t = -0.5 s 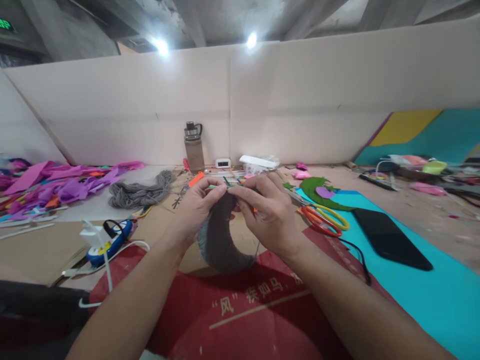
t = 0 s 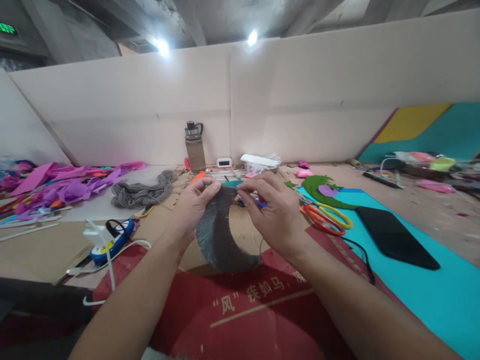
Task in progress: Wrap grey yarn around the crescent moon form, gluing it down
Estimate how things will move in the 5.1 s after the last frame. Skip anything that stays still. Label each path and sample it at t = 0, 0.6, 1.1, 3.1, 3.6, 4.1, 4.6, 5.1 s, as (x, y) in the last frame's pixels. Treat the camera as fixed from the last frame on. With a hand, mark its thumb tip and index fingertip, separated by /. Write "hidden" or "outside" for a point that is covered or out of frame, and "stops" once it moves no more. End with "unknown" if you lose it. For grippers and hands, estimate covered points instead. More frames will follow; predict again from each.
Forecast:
yarn-wrapped crescent moon form: (215, 232) (215, 232) (236, 226) (174, 207) (174, 207) (183, 209) (194, 209) (208, 222)
loose grey yarn strand: (261, 243) (257, 232) (262, 235) (223, 221) (223, 221) (225, 222) (227, 223) (234, 229)
left hand: (223, 183)/(219, 187) (223, 183)/(219, 187) (234, 184)/(231, 191) (177, 172)/(177, 175) (179, 172)/(178, 174) (185, 172)/(186, 176) (209, 176)/(211, 180) (215, 186)/(220, 178)
right hand: (244, 190)/(240, 191) (239, 188)/(239, 191) (245, 186)/(251, 196) unknown

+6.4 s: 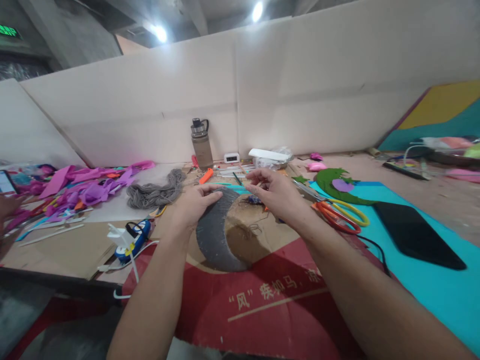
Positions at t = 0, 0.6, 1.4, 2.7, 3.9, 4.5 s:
yarn-wrapped crescent moon form: (211, 232) (208, 208) (206, 207) (210, 204) stops
blue hot glue gun: (256, 200) (256, 200) hidden hidden (254, 182) (254, 182)
loose grey yarn strand: (253, 225) (242, 229) (238, 234) stops
left hand: (225, 194)/(227, 189) (207, 181)/(207, 173) (201, 179)/(202, 171) (203, 179)/(203, 171) stops
right hand: (246, 183)/(246, 179) (233, 219)/(229, 226) unknown

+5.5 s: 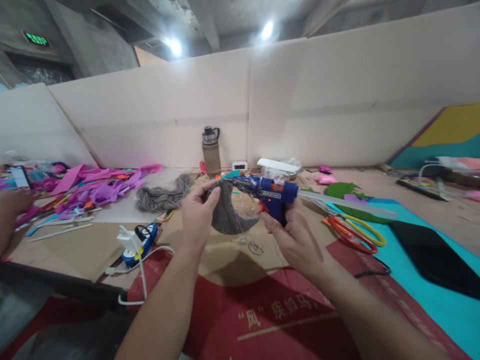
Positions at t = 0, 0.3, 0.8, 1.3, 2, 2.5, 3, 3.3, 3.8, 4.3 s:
yarn-wrapped crescent moon form: (224, 212) (224, 212) (224, 212) (224, 212) (221, 215) (230, 221) (230, 221) (230, 223) stops
blue hot glue gun: (273, 191) (273, 191) (275, 190) (275, 190) (279, 207) (292, 215) hidden hidden hidden hidden
loose grey yarn strand: (251, 244) (251, 244) (251, 244) (251, 244) (251, 244) (248, 236) (256, 236) (261, 236) (263, 237) (265, 239)
left hand: (219, 188)/(218, 179) (219, 188)/(217, 179) (218, 187)/(217, 179) (219, 187)/(217, 179) (217, 185)/(216, 179) (229, 191)/(228, 185) (231, 192)/(229, 188) (233, 193)/(231, 188) (236, 193)/(236, 190) (239, 192)/(238, 193)
right hand: (263, 209)/(262, 204) (263, 209)/(263, 201) (264, 209)/(264, 200) (264, 210)/(265, 205) (279, 207)/(290, 208) (238, 198)/(239, 204) unknown

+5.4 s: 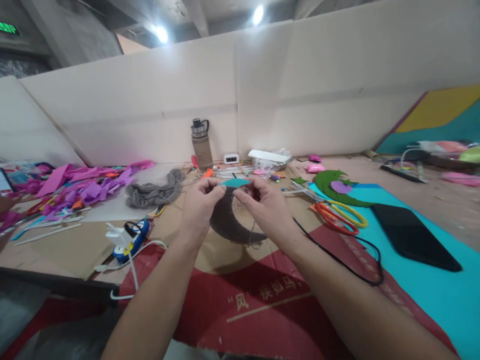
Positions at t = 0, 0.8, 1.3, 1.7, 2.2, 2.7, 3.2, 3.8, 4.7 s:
yarn-wrapped crescent moon form: (223, 217) (235, 218) (242, 190) (236, 173) (214, 186) (201, 183) (198, 182) (195, 182) (187, 180)
loose grey yarn strand: (253, 231) (263, 228) (266, 217) (267, 218) (267, 219) (257, 227) (252, 226) (254, 225) (255, 220)
left hand: (228, 186)/(225, 189) (239, 189)/(233, 174) (259, 202)/(258, 218) (256, 189)/(258, 185) (255, 172)/(251, 173) (246, 171)/(242, 172) (242, 166)/(238, 169) (243, 171)/(237, 174) (237, 177)/(230, 188)
right hand: (235, 190)/(238, 190) (252, 181)/(254, 185) (268, 172)/(273, 179) (273, 167)/(281, 178) (262, 172)/(262, 171) (256, 182)/(250, 164) (252, 186)/(244, 170) (252, 187)/(241, 187) (246, 190)/(243, 194)

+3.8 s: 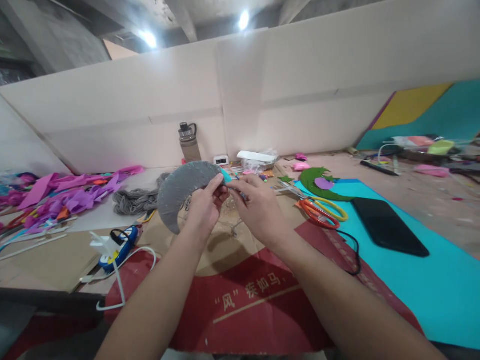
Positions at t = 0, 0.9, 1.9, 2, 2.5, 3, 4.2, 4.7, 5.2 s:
yarn-wrapped crescent moon form: (179, 187) (171, 185) (160, 186) (158, 185) (171, 185) (162, 188) (149, 188) stops
blue hot glue gun: hidden hidden (259, 194) (263, 185) (248, 162) (256, 163) (243, 178) stops
loose grey yarn strand: (236, 226) (236, 221) (217, 212) stops
left hand: (225, 174)/(221, 177) (219, 181)/(214, 191) (214, 179)/(212, 181) (212, 179)/(210, 180) (225, 185)/(220, 189) (211, 178)/(209, 182) (195, 173)/(193, 177) stops
right hand: (234, 189)/(224, 189) (228, 193)/(226, 196) (263, 203)/(263, 202) (262, 199)/(263, 194) (230, 176)/(236, 172) (238, 178)/(242, 176) (231, 191)/(230, 196) (230, 191)/(232, 198) (230, 192)/(235, 197)

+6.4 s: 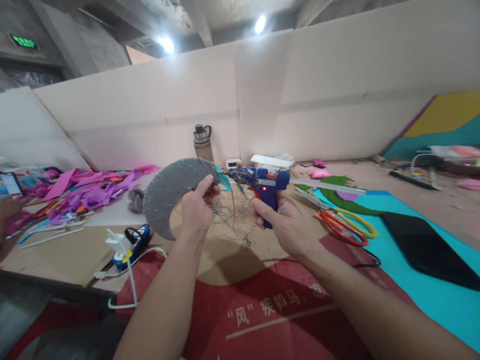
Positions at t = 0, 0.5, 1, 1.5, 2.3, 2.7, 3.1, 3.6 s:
yarn-wrapped crescent moon form: (167, 186) (167, 185) (166, 185) (162, 190) (174, 189) (176, 189) (179, 191) (182, 188)
loose grey yarn strand: (235, 218) (235, 218) (235, 218) (235, 218) (248, 230) (247, 229) (247, 231) (253, 229)
left hand: (213, 176)/(210, 179) (216, 177)/(212, 180) (213, 175)/(209, 179) (210, 175)/(205, 182) (227, 181)/(225, 186) (229, 181)/(227, 184) (233, 182)/(225, 193) (235, 190)/(226, 200)
right hand: (251, 198)/(257, 204) (253, 196)/(257, 199) (251, 198)/(258, 203) (262, 189)/(264, 196) (240, 196)/(232, 182) (241, 196)/(234, 182) (240, 199)/(226, 194) (246, 191)/(243, 194)

